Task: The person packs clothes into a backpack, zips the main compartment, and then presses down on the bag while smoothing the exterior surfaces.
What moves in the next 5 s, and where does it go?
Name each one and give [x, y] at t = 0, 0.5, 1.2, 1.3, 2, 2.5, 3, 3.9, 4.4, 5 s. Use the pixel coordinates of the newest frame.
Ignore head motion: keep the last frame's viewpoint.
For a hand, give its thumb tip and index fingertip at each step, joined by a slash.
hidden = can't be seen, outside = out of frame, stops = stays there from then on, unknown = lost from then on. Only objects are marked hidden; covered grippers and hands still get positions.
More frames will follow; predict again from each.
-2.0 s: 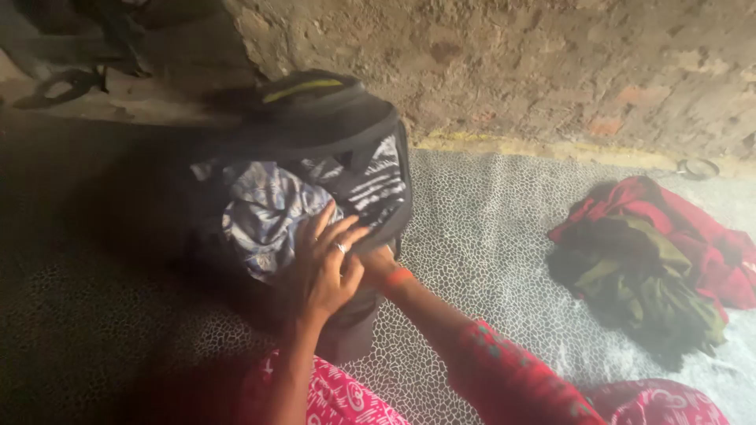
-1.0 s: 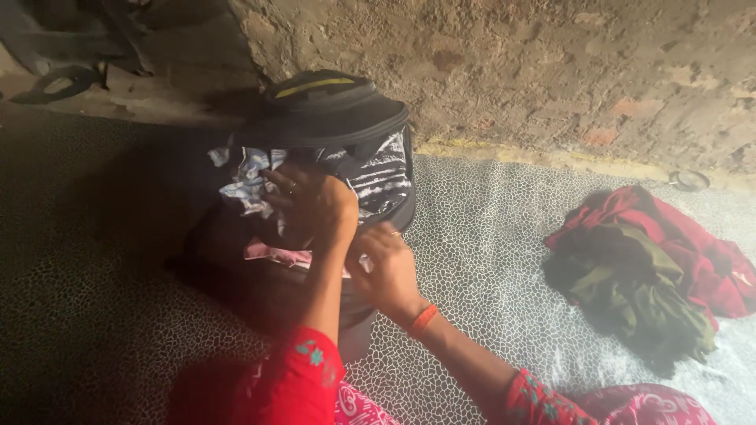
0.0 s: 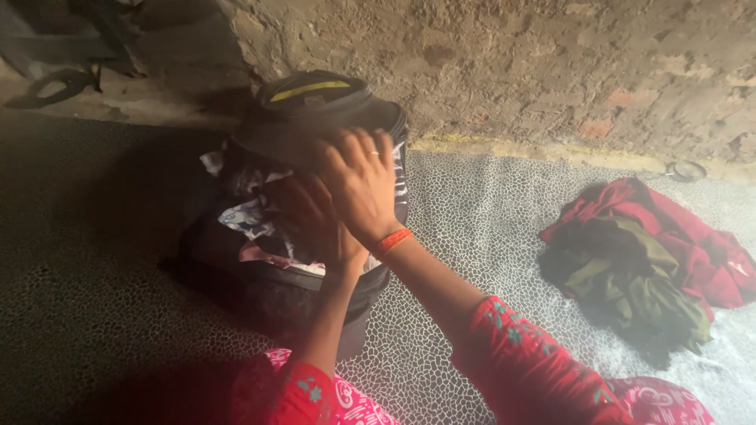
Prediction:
blue and white patterned cloth: [250, 210] [259, 197] [235, 210] [228, 209] [241, 199] [238, 204] [238, 204] hidden hidden hidden
left hand: [353, 195]/[303, 173] [339, 189]/[326, 181] [341, 224]/[318, 206] [323, 221]/[295, 204] [325, 198]/[310, 190] [298, 224]/[281, 202] [318, 198]/[319, 172] [332, 197]/[326, 186] [328, 202]/[325, 194] [324, 216]/[322, 203]
right hand: [327, 167]/[326, 133] [300, 195]/[328, 184] [334, 208]/[322, 190] [334, 205]/[323, 187] [321, 206]/[320, 188] [323, 216]/[318, 189] [321, 272]/[316, 242] [322, 190]/[320, 170] [326, 231]/[326, 211] [328, 223]/[324, 197]

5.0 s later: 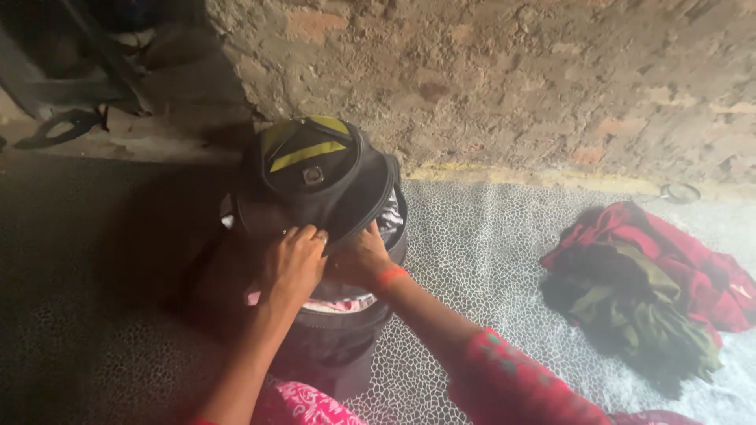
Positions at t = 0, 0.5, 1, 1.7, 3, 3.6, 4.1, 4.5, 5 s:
left hand: [323, 256]/[321, 243] [326, 261]/[323, 249] [328, 168]/[318, 148] [320, 194]/[309, 164] [323, 188]/[312, 161] [321, 183]/[310, 155] [320, 185]/[311, 157] [316, 189]/[309, 163] [315, 192]/[311, 165]
right hand: [327, 262]/[323, 235] [290, 189]/[288, 145] [311, 203]/[304, 168] [321, 155]/[332, 131] [313, 231]/[326, 188] [317, 238]/[326, 187] [318, 238]/[326, 187] [302, 115]/[306, 80] [307, 189]/[319, 158]

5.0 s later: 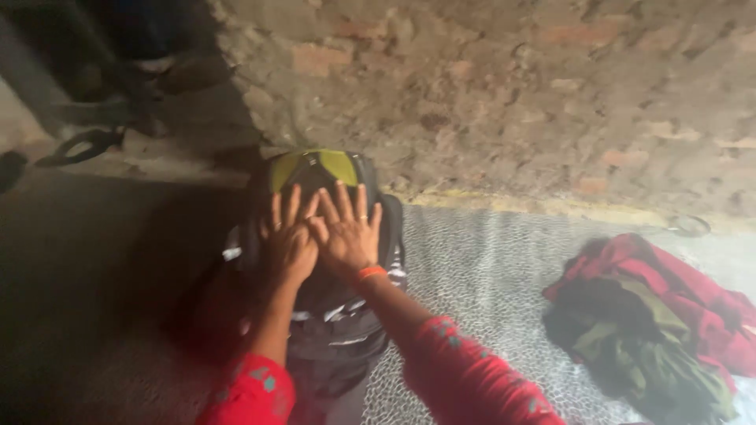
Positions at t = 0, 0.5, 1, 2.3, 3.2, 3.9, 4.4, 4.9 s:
left hand: [318, 222]/[316, 195] [323, 214]/[317, 189] [313, 219]/[292, 193] [265, 236]/[259, 236] [370, 213]/[361, 184] [356, 214]/[348, 189] [382, 254]/[371, 208] [379, 263]/[375, 218]
right hand: [311, 221]/[323, 189] [320, 236]/[326, 205] [318, 247]/[327, 207] [296, 278]/[304, 222] [307, 286]/[303, 255] [365, 216]/[366, 198] [368, 290]/[367, 266] [369, 308]/[382, 271]

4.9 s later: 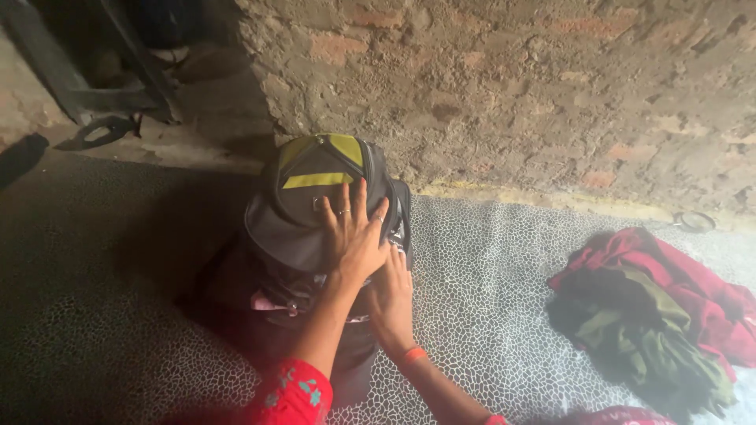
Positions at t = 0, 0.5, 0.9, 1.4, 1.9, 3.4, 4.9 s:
left hand: [387, 244]/[384, 199] [380, 239]/[388, 212] [383, 233]/[395, 219] [374, 256]/[390, 212] [380, 240]/[380, 216] [343, 264]/[342, 253] [285, 192]/[270, 186]
right hand: [376, 286]/[390, 251] [370, 271]/[376, 234] [358, 259]/[376, 225] [334, 350]/[336, 302] [338, 293]/[336, 258] [359, 291]/[355, 264] [318, 258]/[329, 210]

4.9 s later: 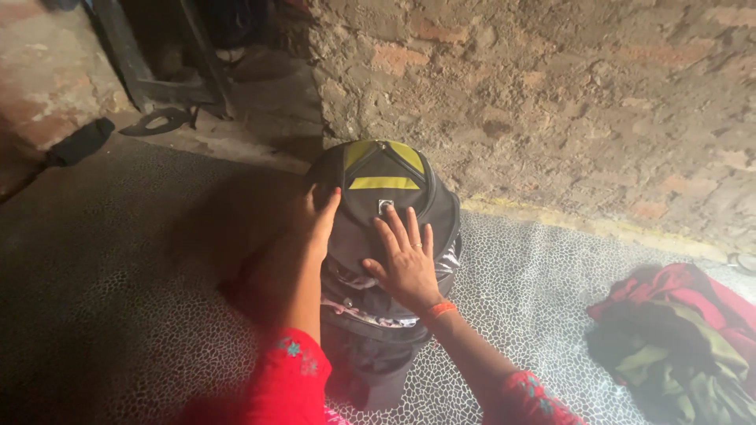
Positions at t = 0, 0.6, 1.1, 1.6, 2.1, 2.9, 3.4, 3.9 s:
left hand: [337, 196]/[321, 188] [321, 205]/[319, 201] [333, 228]/[313, 228] [331, 235]/[323, 236] [348, 244]/[349, 252] [351, 257]/[334, 257] [430, 265]/[451, 226] [425, 259]/[436, 222]
right hand: [365, 264]/[380, 217] [364, 261]/[378, 218] [359, 287]/[379, 216] [374, 262]/[369, 215] [371, 282]/[378, 243] [364, 325]/[373, 273] [367, 317]/[372, 271] [392, 313]/[408, 267]

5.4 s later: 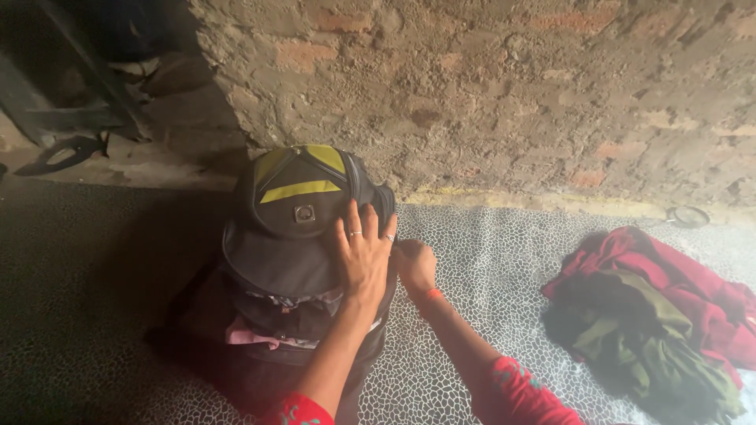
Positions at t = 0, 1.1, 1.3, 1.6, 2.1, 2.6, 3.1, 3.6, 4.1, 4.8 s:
black backpack with yellow-green trim: [305, 279] [304, 278] [301, 280] [307, 282] [308, 292] [312, 293] [313, 287] [319, 292] [311, 303] [312, 295]
left hand: [382, 240]/[390, 212] [376, 250]/[382, 232] [371, 250]/[378, 234] [374, 238]/[373, 228] [358, 277]/[362, 242] [330, 282]/[326, 258] [333, 277]/[328, 272] [333, 282]/[332, 274] [296, 281]/[299, 276] [309, 285]/[311, 282]
right hand: [395, 249]/[399, 244] [393, 256]/[394, 255] [388, 247]/[391, 254] [385, 257]/[388, 260] [381, 267]/[404, 260] [339, 317]/[344, 285] [326, 300]/[340, 263] [343, 298]/[352, 291] [308, 312]/[309, 276] [306, 293]/[309, 288]

